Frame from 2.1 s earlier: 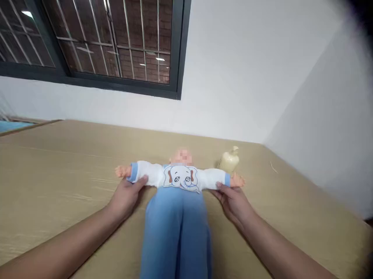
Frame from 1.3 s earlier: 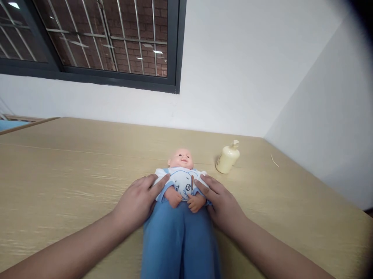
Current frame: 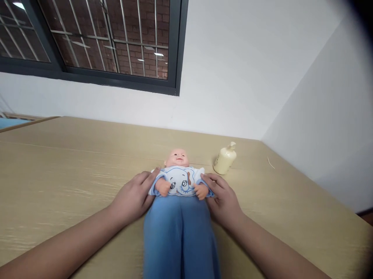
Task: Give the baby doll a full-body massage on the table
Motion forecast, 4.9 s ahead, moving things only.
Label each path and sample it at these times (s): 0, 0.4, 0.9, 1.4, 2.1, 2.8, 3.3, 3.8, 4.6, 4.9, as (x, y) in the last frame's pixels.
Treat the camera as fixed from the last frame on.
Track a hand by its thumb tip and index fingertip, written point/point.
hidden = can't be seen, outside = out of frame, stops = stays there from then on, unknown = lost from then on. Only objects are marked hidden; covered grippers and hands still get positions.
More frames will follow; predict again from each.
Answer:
baby doll in blue and white outfit: (180, 205) (180, 207) (177, 201) (178, 199) (178, 206) (180, 196) (180, 195) (182, 196) (182, 195) (182, 199)
left hand: (153, 188)/(157, 168) (151, 192)/(169, 176) (150, 176)/(149, 176) (150, 174)/(150, 172) (151, 193)/(165, 176) (142, 173)/(146, 169) (134, 181)/(142, 174) (148, 232)/(178, 224) (160, 237)/(178, 235) (157, 241)/(174, 229)
right hand: (208, 191)/(203, 175) (207, 195)/(192, 185) (216, 177)/(213, 171) (215, 177)/(213, 171) (209, 198)/(192, 185) (219, 180)/(217, 171) (220, 178)/(217, 171) (219, 177)/(217, 171) (221, 174)/(220, 168) (212, 180)/(219, 165)

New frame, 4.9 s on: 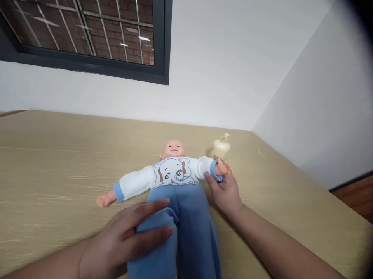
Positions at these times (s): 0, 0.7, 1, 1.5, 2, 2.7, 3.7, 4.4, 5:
left hand: (149, 247)/(168, 232) (164, 225)/(177, 208) (164, 269)/(180, 254) (174, 264)/(189, 268) (163, 267)/(179, 245) (168, 225)/(178, 212) (171, 271)/(185, 272) (162, 231)/(177, 209) (162, 234)/(176, 211)
right hand: (207, 173)/(214, 157) (206, 185)/(187, 171) (203, 177)/(200, 164) (211, 168)/(210, 162) (218, 165)/(222, 157) (204, 186)/(187, 173) (215, 174)/(210, 168) (195, 191)/(193, 166) (196, 187)/(195, 165)

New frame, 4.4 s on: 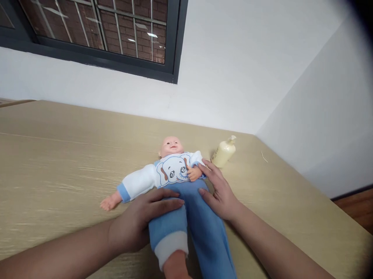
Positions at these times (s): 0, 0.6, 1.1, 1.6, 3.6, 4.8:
left hand: (169, 225)/(185, 206) (169, 228)/(184, 207) (174, 245)/(189, 239) (164, 240)/(181, 224) (166, 253)/(184, 234) (172, 240)/(187, 219)
right hand: (201, 189)/(200, 165) (201, 186)/(202, 164) (220, 163)/(216, 161) (222, 166)/(223, 165) (225, 166)/(227, 164) (207, 172)/(216, 158)

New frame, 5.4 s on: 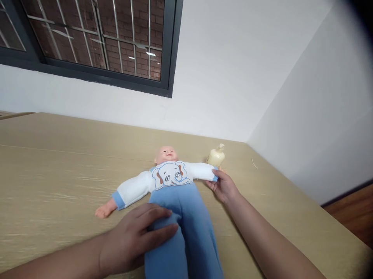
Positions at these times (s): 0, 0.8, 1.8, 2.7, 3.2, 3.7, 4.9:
left hand: (160, 243)/(176, 229) (165, 221)/(174, 200) (161, 249)/(180, 231) (163, 237)/(174, 208) (168, 218)/(177, 198) (157, 245)/(177, 230) (152, 192)/(148, 173)
right hand: (211, 170)/(211, 167) (187, 196)/(187, 173) (203, 175)/(204, 174) (199, 181)/(204, 164) (191, 189)/(188, 170) unknown

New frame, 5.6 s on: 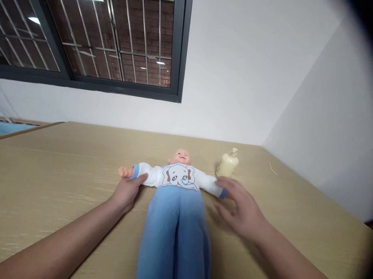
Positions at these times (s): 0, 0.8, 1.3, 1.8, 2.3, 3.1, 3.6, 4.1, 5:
baby doll in blue and white outfit: (177, 199) (174, 199) (174, 203) (175, 207) (175, 209) (178, 206) stops
left hand: (151, 174)/(147, 170) (149, 174)/(146, 171) (151, 176)/(152, 169) (157, 190)/(157, 172) (165, 189)/(165, 186) (176, 189)/(176, 186) (167, 177)/(168, 168) unknown
right hand: (220, 203)/(216, 184) (181, 256)/(180, 259) outside/(192, 234) outside/(173, 246) (195, 218)/(189, 202) (195, 220)/(185, 202) outside/(170, 252) (179, 262)/(173, 247) (194, 225)/(189, 204)

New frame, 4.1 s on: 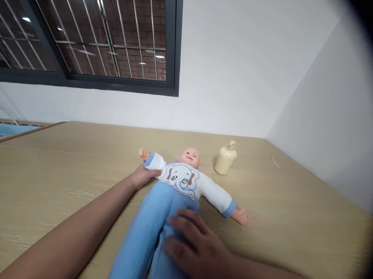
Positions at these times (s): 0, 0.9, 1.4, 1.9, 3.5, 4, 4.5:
baby doll in blue and white outfit: (171, 201) (173, 199) (172, 197) (173, 196) (171, 197) (175, 194) (175, 192)
right hand: (170, 255)/(164, 240) (187, 219)/(181, 198) (169, 256)/(165, 256) (179, 242)/(173, 237) (160, 266)/(163, 258) (192, 216)/(183, 203) (187, 207)/(184, 188)

